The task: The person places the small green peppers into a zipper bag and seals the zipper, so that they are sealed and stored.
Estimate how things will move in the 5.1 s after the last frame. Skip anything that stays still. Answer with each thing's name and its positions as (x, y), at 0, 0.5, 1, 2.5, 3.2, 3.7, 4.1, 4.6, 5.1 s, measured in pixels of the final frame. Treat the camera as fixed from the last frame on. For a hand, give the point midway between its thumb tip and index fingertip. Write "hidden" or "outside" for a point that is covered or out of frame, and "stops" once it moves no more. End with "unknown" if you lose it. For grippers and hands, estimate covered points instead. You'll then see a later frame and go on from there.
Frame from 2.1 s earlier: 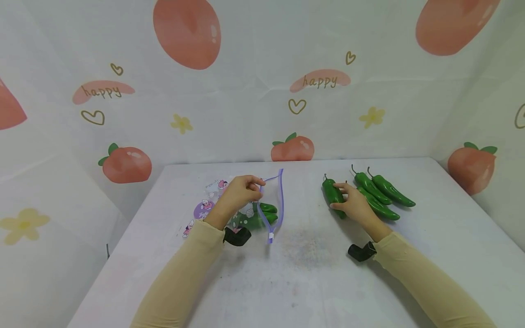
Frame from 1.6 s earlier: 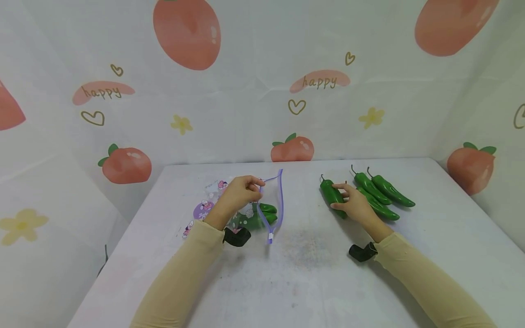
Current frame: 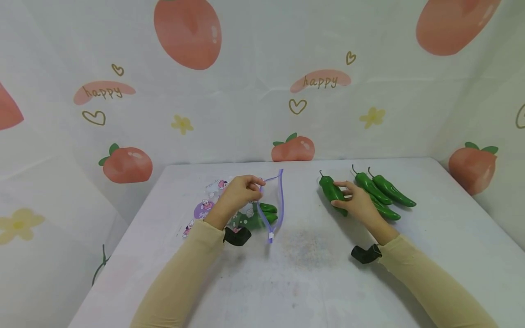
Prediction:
green pepper: (333, 194) (328, 196) (323, 197) (309, 204) (303, 211) (299, 214) (298, 215) (297, 219) (296, 219)
right hand: (333, 193) (328, 195) (323, 197) (308, 206) (302, 213) (300, 217) (299, 219) (298, 222) (296, 222)

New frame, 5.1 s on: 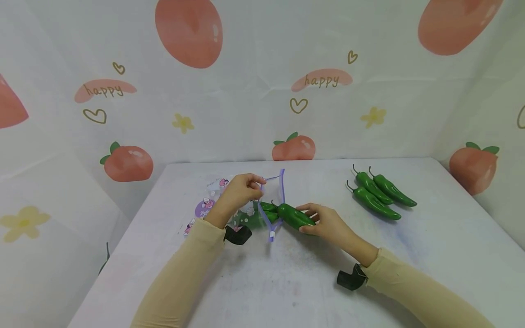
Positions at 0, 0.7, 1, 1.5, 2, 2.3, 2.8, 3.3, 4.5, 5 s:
green pepper: (297, 219) (294, 217) (293, 216) (289, 213) (285, 210) (284, 209) (281, 206) (278, 205) (271, 207) (270, 209)
right hand: (296, 221) (299, 221) (298, 220) (297, 219) (297, 215) (296, 215) (293, 212) (290, 211) (281, 215) (279, 217)

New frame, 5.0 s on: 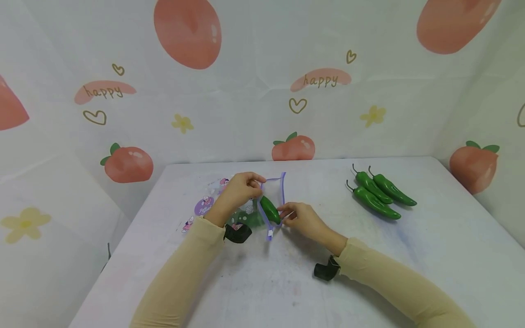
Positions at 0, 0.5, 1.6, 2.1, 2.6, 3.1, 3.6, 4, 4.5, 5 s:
right hand: (278, 217) (279, 219) (280, 219) (283, 209) (293, 197) (308, 185) (325, 181) (338, 181) (356, 181) (368, 185)

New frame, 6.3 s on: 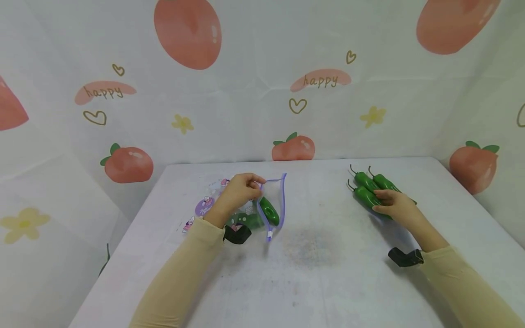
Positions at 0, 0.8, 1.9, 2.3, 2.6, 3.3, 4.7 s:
green pepper: (372, 202) (370, 202) (361, 198) (355, 198) (350, 198) (341, 199) (320, 205)
right hand: (374, 201) (373, 204) (363, 200) (358, 200) (353, 200) (343, 202) (325, 208)

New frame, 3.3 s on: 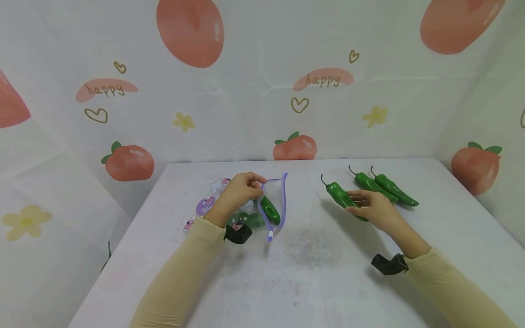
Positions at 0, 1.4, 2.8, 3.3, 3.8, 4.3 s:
green pepper: (345, 200) (326, 205) (306, 214) (297, 221) (293, 224) (291, 224)
right hand: (345, 202) (327, 208) (305, 217) (296, 224) (293, 226) (290, 227)

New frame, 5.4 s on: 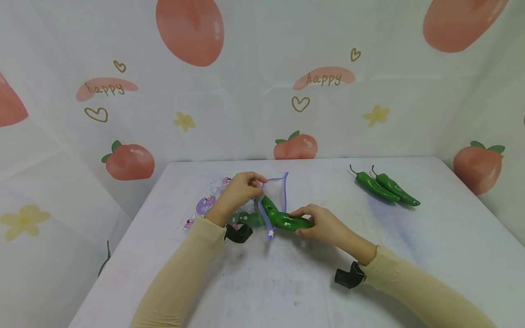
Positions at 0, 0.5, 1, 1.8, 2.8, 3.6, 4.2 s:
green pepper: (291, 222) (291, 220) (290, 218) (286, 217) (282, 216) (276, 217) (269, 218)
right hand: (292, 226) (295, 222) (296, 222) (296, 217) (293, 215) (288, 216) (282, 217)

